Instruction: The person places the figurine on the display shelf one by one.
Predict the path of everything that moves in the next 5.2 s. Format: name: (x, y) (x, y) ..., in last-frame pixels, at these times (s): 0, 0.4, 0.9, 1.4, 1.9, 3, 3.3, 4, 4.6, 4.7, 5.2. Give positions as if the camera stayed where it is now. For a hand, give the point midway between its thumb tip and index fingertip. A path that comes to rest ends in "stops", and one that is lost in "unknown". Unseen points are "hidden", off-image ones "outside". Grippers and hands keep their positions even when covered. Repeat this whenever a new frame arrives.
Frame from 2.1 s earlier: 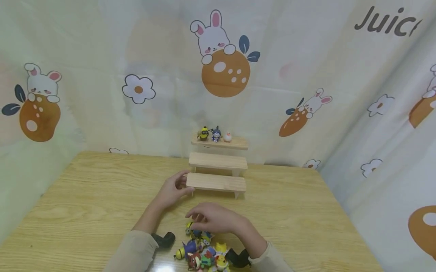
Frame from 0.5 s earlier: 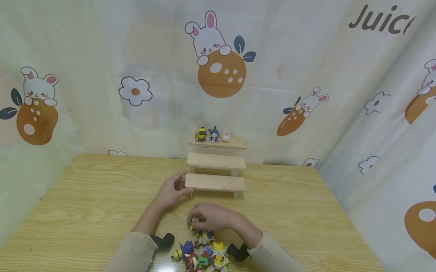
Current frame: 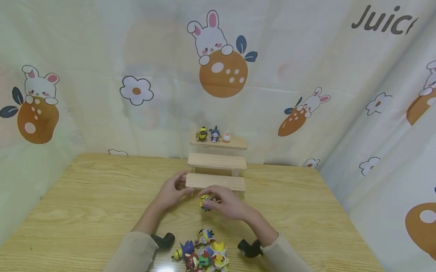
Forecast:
yellow and green minion figurine: (206, 202) (220, 185) (228, 177) (235, 170) (241, 159) (242, 138) stops
right hand: (208, 197) (223, 183) (231, 175) (238, 166) (245, 157) (246, 137) (246, 137) (244, 136) (243, 136) (244, 135) (250, 135)

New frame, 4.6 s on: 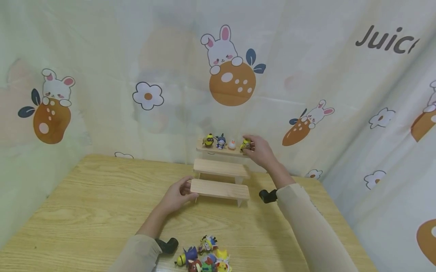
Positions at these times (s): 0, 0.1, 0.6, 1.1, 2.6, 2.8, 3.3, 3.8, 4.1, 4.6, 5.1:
minion figurine in pale costume with red accents: (208, 243) (208, 243) (208, 243) (208, 243) (206, 220) (207, 218) (208, 215) (208, 219) stops
right hand: (249, 143) (249, 143) (255, 143) (226, 179) (209, 220) (210, 217) (211, 212) (212, 218) stops

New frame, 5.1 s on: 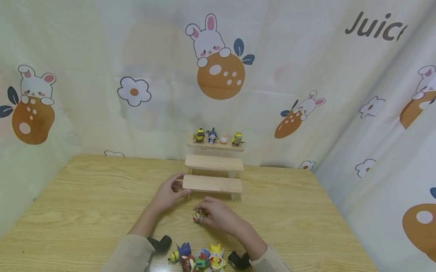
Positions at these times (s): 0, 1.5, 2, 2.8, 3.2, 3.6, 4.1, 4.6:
minion figurine in pale costume with red accents: (199, 216) (197, 156) stops
yellow Pikachu figurine with white hat: (217, 258) (217, 258) (217, 258) (217, 258) (217, 258) (217, 258) (215, 252) (213, 234)
right hand: (204, 212) (203, 151) (200, 150) (203, 149) (216, 159) (215, 219) (218, 249) (219, 227)

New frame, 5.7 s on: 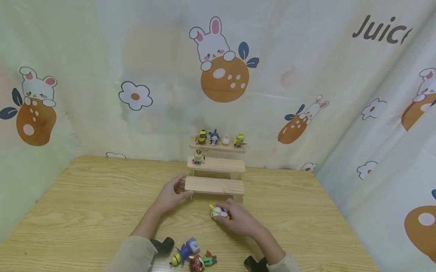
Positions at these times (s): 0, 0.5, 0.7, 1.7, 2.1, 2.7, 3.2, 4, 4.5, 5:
yellow Pikachu figurine with white hat: (219, 212) (218, 212) (218, 213) (221, 210) (225, 212) (221, 194) (217, 159) (215, 156) stops
right hand: (222, 209) (224, 202) (223, 203) (225, 209) (229, 211) (227, 192) (223, 156) (220, 152) (219, 151) (224, 150)

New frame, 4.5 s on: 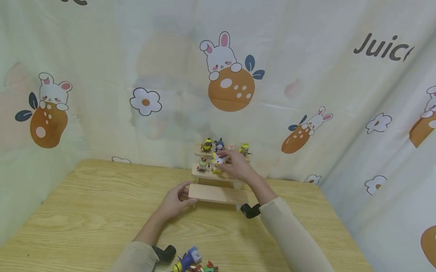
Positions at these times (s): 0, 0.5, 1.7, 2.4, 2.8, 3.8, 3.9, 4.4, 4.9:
small light blue figurine: (195, 255) (195, 255) hidden hidden (205, 248) (206, 225) (207, 225) (210, 224) (216, 221)
right hand: (224, 159) (229, 158) (188, 254) (196, 250) (205, 236) (216, 223) (216, 224) (218, 222) (222, 219)

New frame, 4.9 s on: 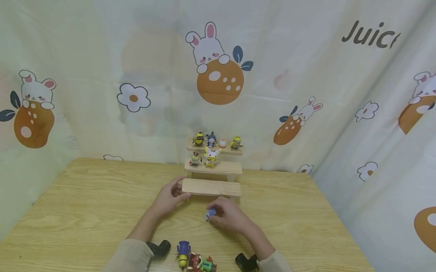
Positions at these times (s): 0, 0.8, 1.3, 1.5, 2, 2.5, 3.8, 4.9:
small light blue figurine: (211, 215) (217, 210) (229, 181) (227, 172) (225, 162) stops
brown fox figurine in green shirt: (202, 264) (202, 264) (202, 264) (202, 264) (202, 264) (202, 264) (202, 264) (232, 205)
right hand: (216, 212) (223, 207) (235, 178) (233, 169) (230, 159) (228, 160) (206, 251) (235, 200)

